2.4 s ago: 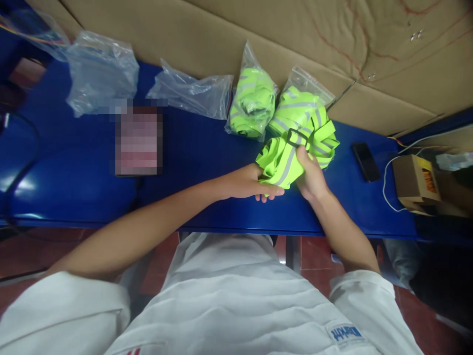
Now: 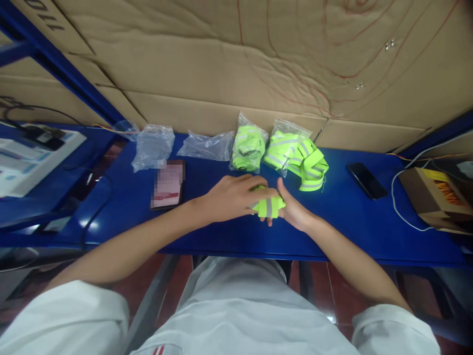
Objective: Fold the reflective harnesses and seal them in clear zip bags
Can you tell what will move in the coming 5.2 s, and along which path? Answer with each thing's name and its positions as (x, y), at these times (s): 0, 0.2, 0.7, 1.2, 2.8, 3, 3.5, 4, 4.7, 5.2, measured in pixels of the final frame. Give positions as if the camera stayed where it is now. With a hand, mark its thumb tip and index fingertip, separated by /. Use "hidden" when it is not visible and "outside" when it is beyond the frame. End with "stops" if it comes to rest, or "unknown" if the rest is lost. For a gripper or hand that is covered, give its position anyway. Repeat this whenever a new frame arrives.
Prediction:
neon green reflective harness: (268, 204) (260, 196) (266, 194) (271, 184) hidden (269, 196) (264, 198) (270, 191) stops
clear zip bag: (207, 146) (207, 146) (207, 146) (216, 143) (220, 204) (219, 198) (221, 199) (224, 195) (232, 191) (237, 201)
left hand: (261, 201)/(273, 195) (270, 204)/(266, 183) (267, 198)/(267, 178) (226, 163)/(227, 125) (255, 216)/(262, 170) (259, 218)/(267, 182) (248, 228)/(253, 178) (262, 210)/(260, 176) (264, 219)/(271, 163) (269, 223)/(265, 162)
right hand: (275, 177)/(256, 200) (290, 179)/(255, 189) (258, 204)/(263, 186) (269, 187)/(273, 175) unknown

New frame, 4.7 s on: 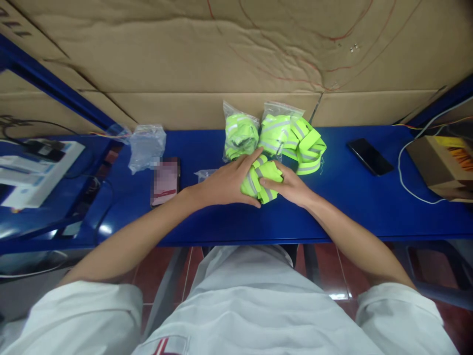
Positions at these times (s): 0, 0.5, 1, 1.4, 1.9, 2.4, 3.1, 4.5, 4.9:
neon green reflective harness: (262, 180) (265, 179) (266, 174) (259, 175) (235, 178) (231, 189) (245, 199) (240, 203) (241, 205)
clear zip bag: (223, 181) (231, 190) (227, 183) (229, 180) (231, 180) (234, 190) (248, 191) (246, 195) (247, 199)
left hand: (261, 206)/(262, 148) (266, 210)/(254, 148) (266, 189)/(267, 145) (263, 181)/(285, 154) (266, 182)/(288, 156) (283, 212)/(311, 176) (242, 178)/(249, 172) (237, 164)/(241, 168) (240, 168)/(244, 171)
right hand: (259, 180)/(261, 172) (256, 181)/(266, 164) (265, 166)/(265, 160) (265, 170)/(263, 165) (271, 188)/(265, 193) (259, 214)/(248, 193) (262, 173)/(267, 167) (259, 171)/(267, 172) (260, 171)/(265, 174)

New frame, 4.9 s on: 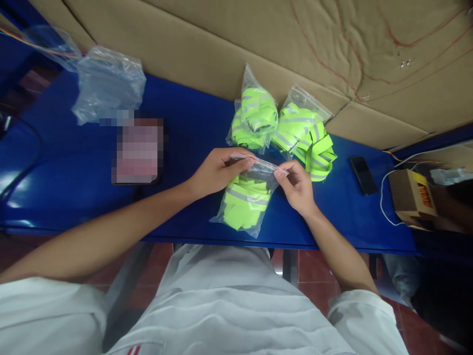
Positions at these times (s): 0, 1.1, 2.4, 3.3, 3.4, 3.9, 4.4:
neon green reflective harness: (245, 203) (251, 213) (252, 217) (219, 109) stops
clear zip bag: (248, 194) (251, 207) (252, 214) (219, 106) stops
clear zip bag: (109, 87) (109, 87) (109, 87) (109, 87) (89, 80) (159, 67) (215, 158)
left hand: (257, 162)/(256, 164) (261, 171)/(260, 171) (260, 179)/(255, 181) (170, 56)/(163, 34) (163, 70)/(142, 35) (173, 99)/(164, 58) (212, 172)/(237, 167)
right hand: (277, 170)/(278, 174) (267, 179)/(268, 179) (265, 181)/(263, 181) (278, 167)/(267, 168) (276, 169)/(266, 170) (270, 171)/(263, 174) (306, 152)/(325, 135)

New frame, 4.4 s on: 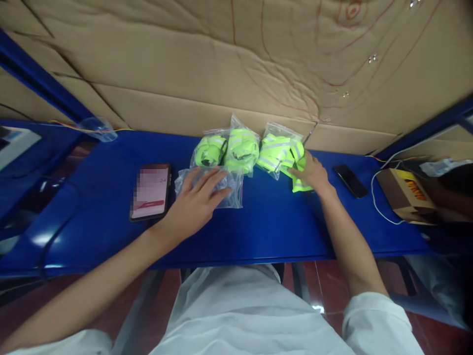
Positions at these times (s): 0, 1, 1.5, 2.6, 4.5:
neon green reflective harness: (299, 171) (281, 214) (269, 220) (269, 209) (259, 187)
left hand: (210, 199)/(231, 192) (275, 219)/(271, 197) (266, 227)/(260, 218) (275, 165)/(279, 152) (67, 17)/(79, 6)
right hand: (292, 168)/(306, 152) (256, 265)/(251, 236) (281, 208)/(288, 202) (286, 164)/(292, 161) outside

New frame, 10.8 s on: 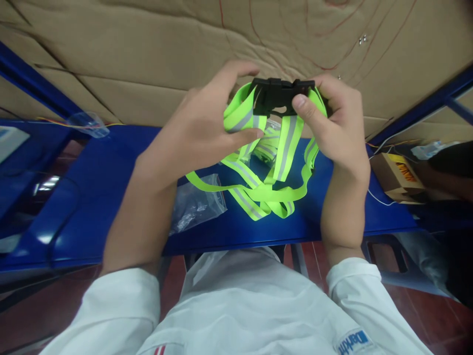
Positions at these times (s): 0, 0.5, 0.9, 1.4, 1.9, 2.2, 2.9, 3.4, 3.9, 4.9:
neon green reflective harness: (268, 158) (255, 147) (253, 145) (267, 142) (264, 146) (256, 152) (260, 158) (276, 143) (270, 162) (266, 146)
left hand: (265, 128)/(266, 71) (264, 92)/(260, 57) (274, 88)/(239, 15) (273, 111)/(276, 110) (280, 128)/(277, 115) (272, 122)/(266, 101) (278, 136)/(276, 105) (286, 147)/(287, 139) (281, 109)/(291, 122) (260, 68)/(300, 116)
right hand: (294, 97)/(293, 103) (286, 127)/(281, 47) (280, 131)/(258, 112) (283, 94)/(292, 100) (269, 103)/(278, 109) (250, 126)/(260, 111) (269, 122)/(266, 91) (290, 101)/(289, 75) (294, 136)/(278, 108) (288, 120)/(277, 90)

